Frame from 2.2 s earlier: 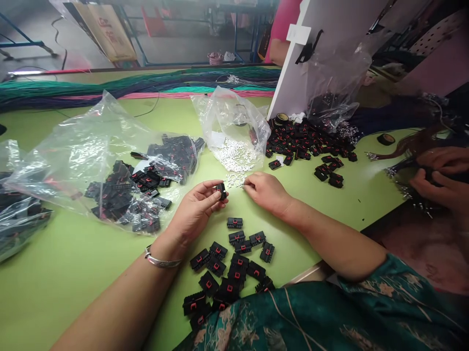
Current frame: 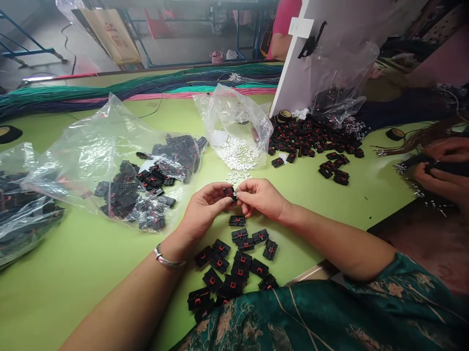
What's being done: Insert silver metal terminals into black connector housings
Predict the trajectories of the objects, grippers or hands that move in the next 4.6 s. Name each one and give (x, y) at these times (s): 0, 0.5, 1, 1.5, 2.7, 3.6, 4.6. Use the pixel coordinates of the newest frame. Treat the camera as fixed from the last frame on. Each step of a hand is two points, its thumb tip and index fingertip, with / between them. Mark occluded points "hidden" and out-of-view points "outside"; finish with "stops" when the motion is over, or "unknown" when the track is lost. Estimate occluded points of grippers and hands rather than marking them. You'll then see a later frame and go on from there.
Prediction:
left hand: (235, 198)/(232, 188) (238, 201)/(233, 192) (236, 201)/(233, 191) (234, 198)/(231, 189) (237, 202)/(233, 192) (231, 198)/(230, 177) (237, 203)/(237, 183)
right hand: (234, 196)/(237, 197) (235, 202)/(239, 201) (236, 197)/(239, 199) (234, 195)/(237, 196) (236, 197)/(240, 197) (229, 208)/(226, 190) (238, 203)/(231, 193)

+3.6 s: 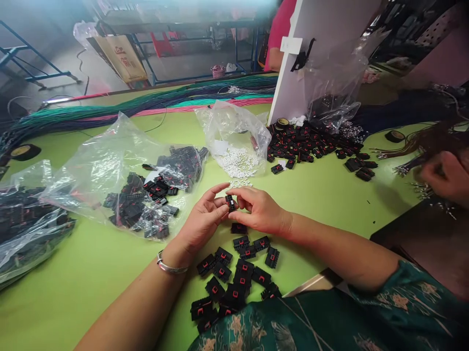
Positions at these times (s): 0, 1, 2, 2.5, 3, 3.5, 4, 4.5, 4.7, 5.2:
black connector housing with red clip: (231, 203) (233, 205) (245, 227) stops
black connector housing with red clip: hidden hidden (175, 206) (225, 202) (227, 200) (233, 204) stops
left hand: (231, 205)/(230, 185) (237, 211)/(237, 191) (176, 210)/(175, 216) (222, 202)/(229, 195) (227, 202)/(229, 193) (234, 207)/(232, 196) (231, 203)/(235, 195) stops
right hand: (229, 215)/(227, 197) (239, 210)/(232, 200) (251, 195)/(253, 200) (250, 188)/(251, 191) (254, 189)/(250, 192) (236, 203)/(235, 204) (238, 198)/(236, 198) (237, 202)/(233, 205) stops

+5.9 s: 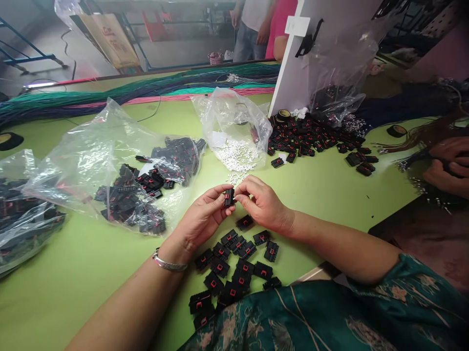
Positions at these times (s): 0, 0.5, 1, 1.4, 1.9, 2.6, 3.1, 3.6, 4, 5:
black connector housing with red clip: (229, 198) (230, 198) (230, 198) (232, 200) (217, 187) (230, 196) stops
left hand: (229, 197)/(232, 187) (230, 198)/(233, 187) (230, 199)/(232, 188) (229, 200)/(232, 189) (218, 189)/(217, 177) (231, 198)/(232, 184) (234, 202)/(234, 187) (231, 201)/(231, 187) stops
right hand: (239, 195)/(238, 200) (240, 196)/(239, 202) (238, 197)/(239, 201) (234, 195)/(241, 194) (248, 185)/(246, 188) (240, 193)/(240, 198) (238, 197)/(239, 200) (233, 192)/(238, 195) stops

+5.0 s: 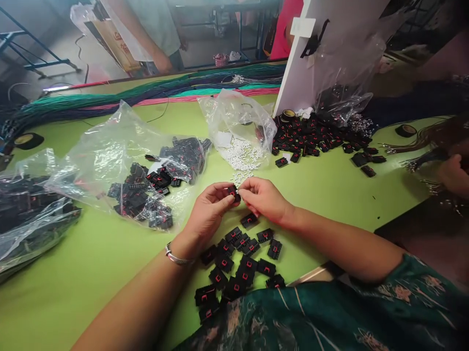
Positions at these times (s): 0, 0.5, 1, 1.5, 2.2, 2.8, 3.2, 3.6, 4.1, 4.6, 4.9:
black connector housing with red clip: (234, 194) (237, 196) (237, 196) (237, 197) (237, 197) (236, 196) (237, 197) (235, 193) (239, 199) (238, 214) (238, 214)
left hand: (237, 198)/(233, 187) (241, 201)/(236, 191) (240, 199)/(236, 188) (241, 201)/(236, 190) (241, 201)/(237, 191) (239, 200)/(236, 189) (242, 202)/(237, 192) (234, 198)/(231, 186) (203, 180)/(197, 192) (178, 182)/(179, 180) (190, 190)/(199, 182)
right hand: (238, 193)/(240, 196) (241, 197)/(245, 198) (240, 193)/(242, 195) (240, 197)/(243, 197) (240, 199)/(244, 197) (240, 197)/(245, 197) (242, 199)/(246, 199) (242, 181)/(247, 189) (237, 198)/(246, 202) (255, 184)/(256, 190) (264, 178)/(260, 182)

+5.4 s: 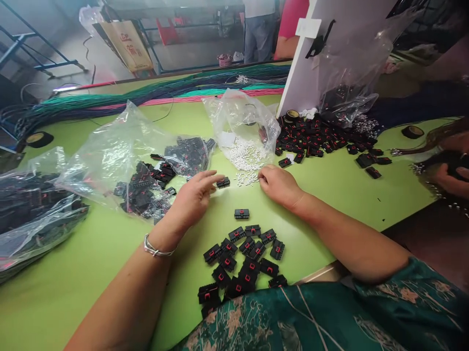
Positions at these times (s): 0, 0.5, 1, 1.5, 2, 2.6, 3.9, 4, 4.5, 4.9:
black connector housing with red clip: (223, 182) (225, 186) (228, 191) (238, 194) (238, 197) (232, 194) (236, 193) (236, 194) (238, 196) (238, 197)
left hand: (211, 187)/(222, 180) (220, 190)/(233, 188) (230, 193)/(234, 187) (241, 195)/(239, 186) (242, 196)/(238, 191) (235, 193)/(232, 186) (236, 192)/(235, 185) (237, 194)/(237, 185) (238, 195)/(238, 187) (240, 200)/(238, 190)
right hand: (263, 178)/(260, 181) (262, 181)/(259, 183) (254, 189)/(252, 192) (249, 194)/(246, 196) (247, 195)/(247, 198) (243, 201)/(233, 198) (249, 187)/(248, 190) (244, 192)/(242, 195) (241, 193)/(239, 194) (239, 196)/(244, 192)

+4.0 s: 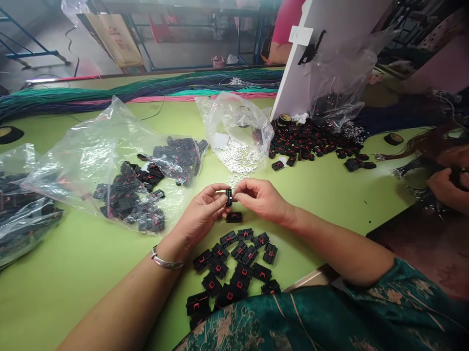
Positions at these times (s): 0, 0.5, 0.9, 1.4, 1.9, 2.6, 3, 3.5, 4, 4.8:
left hand: (230, 197)/(230, 188) (231, 198)/(231, 190) (233, 203)/(231, 193) (233, 200)/(231, 190) (236, 202)/(231, 195) (237, 205)/(233, 197) (234, 201)/(230, 192) (237, 205)/(233, 196) (234, 203)/(231, 194) (232, 200)/(229, 191)
right hand: (237, 195)/(235, 198) (234, 196)/(232, 197) (232, 199)/(237, 195) (234, 198)/(235, 199) (234, 203)/(238, 204) (235, 204)/(239, 204) (233, 198)/(237, 200) (235, 205)/(239, 203) (233, 200)/(237, 201) (232, 197)/(236, 199)

